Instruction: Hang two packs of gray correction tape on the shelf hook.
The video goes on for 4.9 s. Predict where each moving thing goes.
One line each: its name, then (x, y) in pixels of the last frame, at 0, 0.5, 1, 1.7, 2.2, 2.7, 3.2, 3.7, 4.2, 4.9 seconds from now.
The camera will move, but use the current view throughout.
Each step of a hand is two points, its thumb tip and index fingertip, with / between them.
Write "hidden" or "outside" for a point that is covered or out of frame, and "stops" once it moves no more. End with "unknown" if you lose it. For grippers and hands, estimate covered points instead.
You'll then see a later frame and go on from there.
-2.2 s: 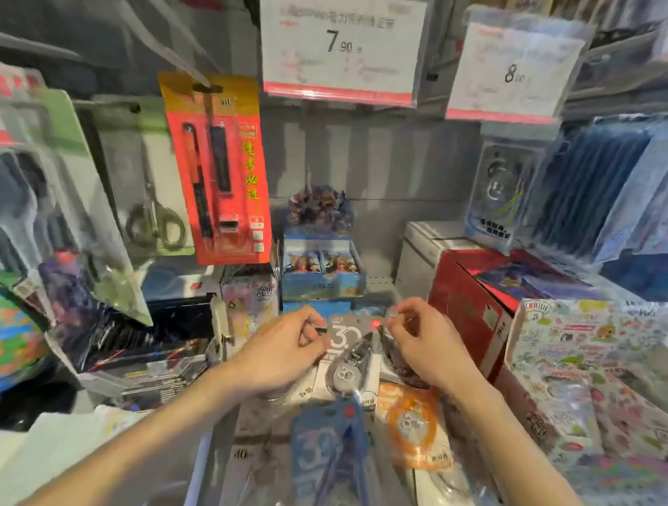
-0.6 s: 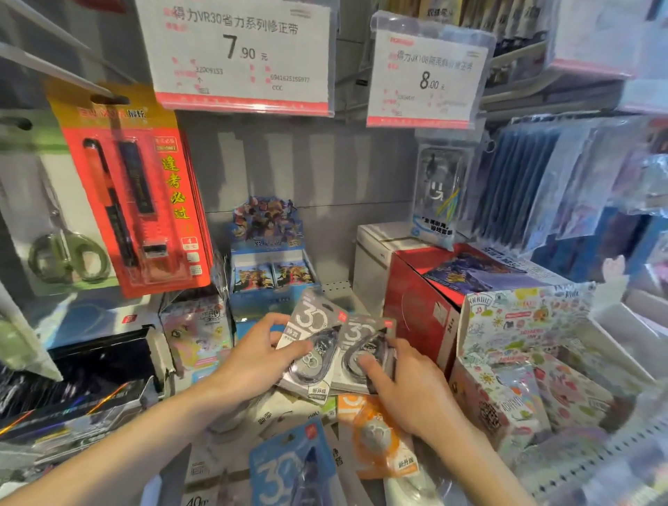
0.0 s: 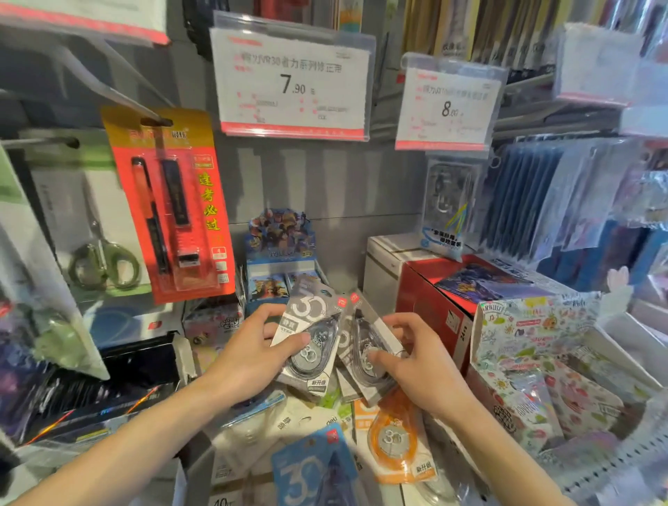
gray correction tape pack: (311, 339) (294, 299) (475, 280) (609, 195) (618, 111) (602, 91) (625, 91) (537, 164) (489, 164) (502, 209)
gray correction tape pack: (367, 347) (384, 289) (570, 261) (657, 230) (626, 242) (592, 195) (581, 187) (560, 191) (455, 185) (462, 178)
white 6.00 price tag: hidden hidden (615, 68) (615, 68) (632, 27) (622, 27) (631, 24) (608, 70) stops
left hand: (307, 335)/(296, 312) (284, 308)/(276, 266) (466, 288)/(455, 244) (614, 204)/(579, 132) (615, 130)/(583, 42) (603, 104)/(556, 28) (630, 107)/(576, 27) (515, 177)/(524, 115) (482, 185)/(452, 143) (499, 228)/(463, 191)
right hand: (370, 355)/(381, 323) (393, 300)/(398, 266) (579, 282)/(585, 249) (643, 249)/outside (611, 260)/(649, 227) (604, 220)/(588, 190) (587, 202)/(591, 173) (565, 200)/(574, 182) (468, 197)/(459, 201) (491, 229)/(480, 229)

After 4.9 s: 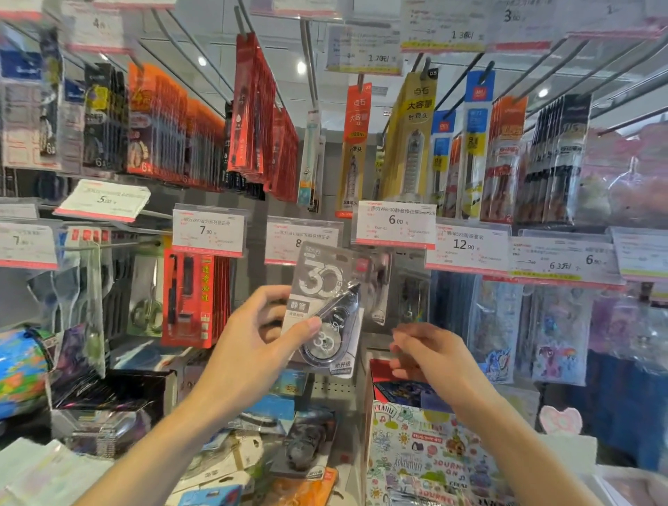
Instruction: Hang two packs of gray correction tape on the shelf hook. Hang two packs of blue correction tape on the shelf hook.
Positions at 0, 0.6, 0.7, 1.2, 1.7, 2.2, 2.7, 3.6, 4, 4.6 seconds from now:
gray correction tape pack: (326, 309) (367, 318) (384, 319) (397, 317) (383, 295) (378, 302) (367, 291) (360, 284) stops
left hand: (317, 322)/(303, 293) (332, 315)/(327, 296) (333, 289)/(325, 270) (358, 221)/(360, 210) (354, 223)/(357, 212) (342, 272)/(344, 251) (347, 299)/(334, 261) (329, 330)/(332, 321) (295, 425)/(297, 414) (128, 430)/(133, 416)
right hand: (399, 334)/(393, 332) (381, 338)/(382, 322) (399, 336)/(400, 322) (412, 341)/(413, 324) (402, 321)/(398, 302) (396, 313)/(418, 274) (379, 302)/(396, 263) (441, 337)/(438, 326) (453, 453)/(444, 447) (280, 469)/(277, 461)

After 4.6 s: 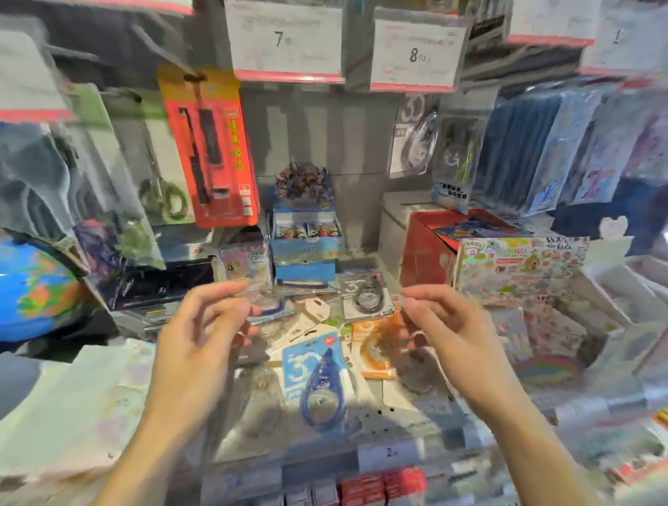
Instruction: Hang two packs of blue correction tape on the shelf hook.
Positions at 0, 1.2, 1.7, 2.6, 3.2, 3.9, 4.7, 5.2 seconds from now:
gray correction tape pack: (305, 288) (308, 286) (304, 270) (294, 279) (269, 255) (439, 194) (484, 75) (476, 65)
gray correction tape pack: (365, 295) (365, 289) (371, 277) (325, 248) (321, 240) (552, 178) (567, 142) (543, 116)
white 6.00 price tag: (553, 21) (553, 21) (553, 21) (553, 21) (553, 21) (553, 21) outside outside
left hand: (243, 307)/(246, 292) (290, 276)/(272, 268) (276, 252)/(272, 235) (268, 231)/(280, 232) (261, 254)/(263, 251) (438, 193)/(448, 190) (480, 76)/(498, 67) (465, 69)/(497, 54)
right hand: (408, 306)/(402, 301) (363, 289)/(387, 269) (381, 272)/(392, 253) (344, 262)/(338, 257) (338, 258)/(347, 245) (571, 211)/(560, 187) (566, 167)/(571, 139) (546, 141)/(545, 115)

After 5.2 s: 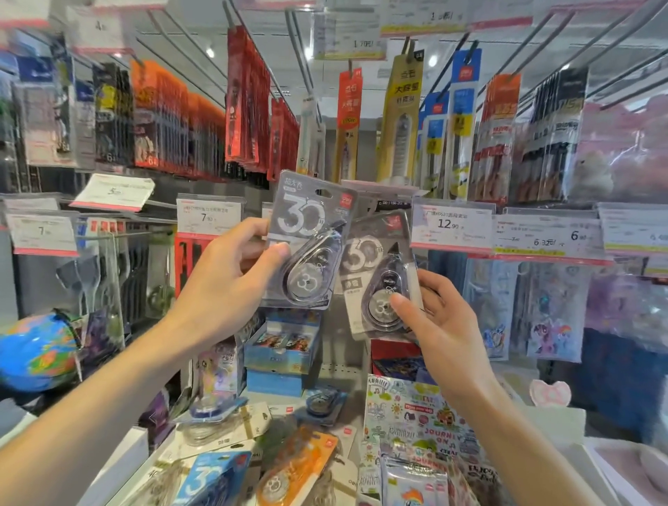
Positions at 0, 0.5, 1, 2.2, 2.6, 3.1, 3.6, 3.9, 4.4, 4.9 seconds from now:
gray correction tape pack: (306, 241) (297, 256) (301, 258) (383, 313) (383, 304) (370, 277) (369, 279) (366, 273) (361, 270) (361, 268)
gray correction tape pack: (380, 276) (380, 281) (362, 269) (366, 241) hidden hidden hidden hidden hidden hidden
white 6.00 price tag: (380, 189) (383, 206) (383, 206) (383, 206) (385, 201) (384, 201) (383, 208) stops
left hand: (286, 245)/(297, 239) (281, 260)/(290, 251) (283, 261)/(284, 257) (340, 264)/(331, 240) (344, 202)/(349, 191) (342, 200)/(354, 194) (325, 271)/(329, 265) (344, 280)/(339, 253) (348, 277)/(340, 252) (328, 285)/(330, 273)
right hand: (395, 295)/(402, 273) (393, 292)/(404, 273) (368, 278)/(379, 273) (402, 324)/(400, 302) (402, 313)/(403, 289) (384, 289)/(389, 267) (378, 285)/(408, 248) (379, 278)/(397, 249) (373, 275)/(387, 252) (404, 288)/(403, 284)

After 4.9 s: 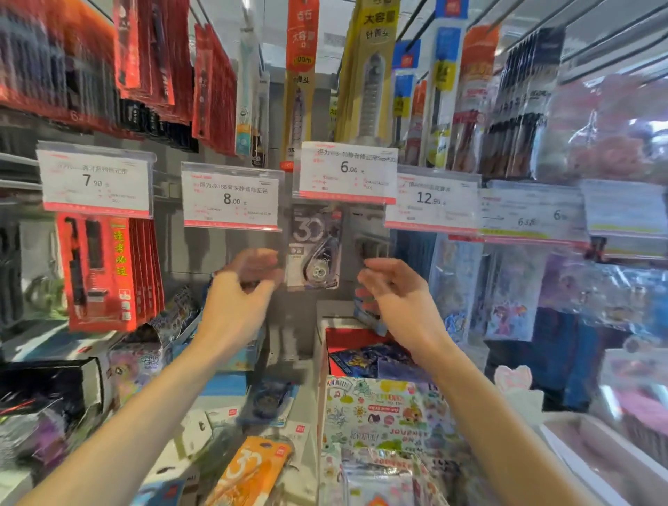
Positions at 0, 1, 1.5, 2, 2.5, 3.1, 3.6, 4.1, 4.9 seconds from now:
blue correction tape pack: (130, 425) (130, 425) (130, 425) (142, 424) (148, 431) (152, 401) (96, 455) (61, 479) (58, 466)
blue correction tape pack: outside outside outside outside outside outside outside outside (147, 486)
left hand: (276, 270)/(278, 257) (71, 434)/(69, 423) (40, 440)/(44, 424) (140, 418)/(126, 431) (140, 457)/(145, 410) (136, 419)/(135, 372) (71, 481)/(89, 429) (47, 505)/(48, 454) (37, 496)/(47, 439)
right hand: (364, 273)/(363, 267) (294, 424)/(287, 423) (204, 424)/(203, 421) (220, 460)/(230, 450) (181, 427)/(184, 426) (171, 386)/(191, 372) (160, 442)/(179, 425) outside outside/(176, 473)

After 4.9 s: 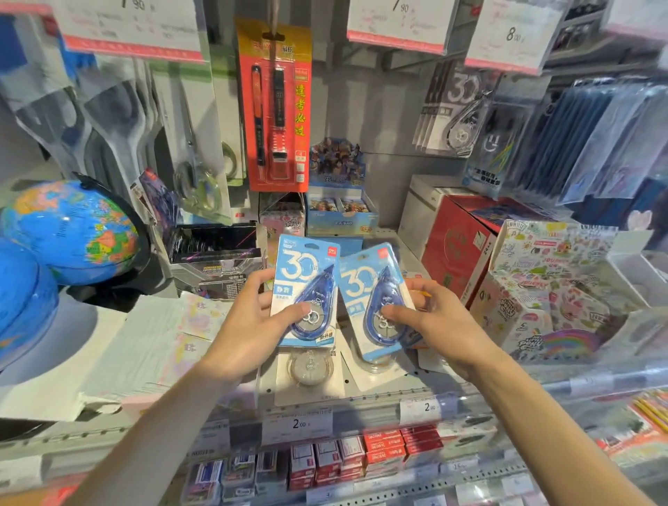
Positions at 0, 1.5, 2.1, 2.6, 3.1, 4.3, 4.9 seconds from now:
blue correction tape pack: (305, 291) (605, 52) (594, 43) (548, 58) (525, 74) (593, 135) (593, 111)
blue correction tape pack: (377, 300) (657, 147) (662, 101) (579, 111) (507, 110) outside outside
white 6.00 price tag: hidden outside outside (632, 8) (632, 8) (632, 8) outside
left hand: (308, 307)/(287, 274) (606, 87)/(581, 3) (590, 75)/outside (542, 95)/(521, 23) (515, 104)/(504, 45) (609, 31)/outside outside
right hand: (383, 312)/(392, 294) (616, 169)/(606, 142) (598, 125)/(618, 98) (545, 125)/(562, 92) (484, 123)/(497, 106) (619, 148)/(615, 114) (614, 124)/(631, 77)

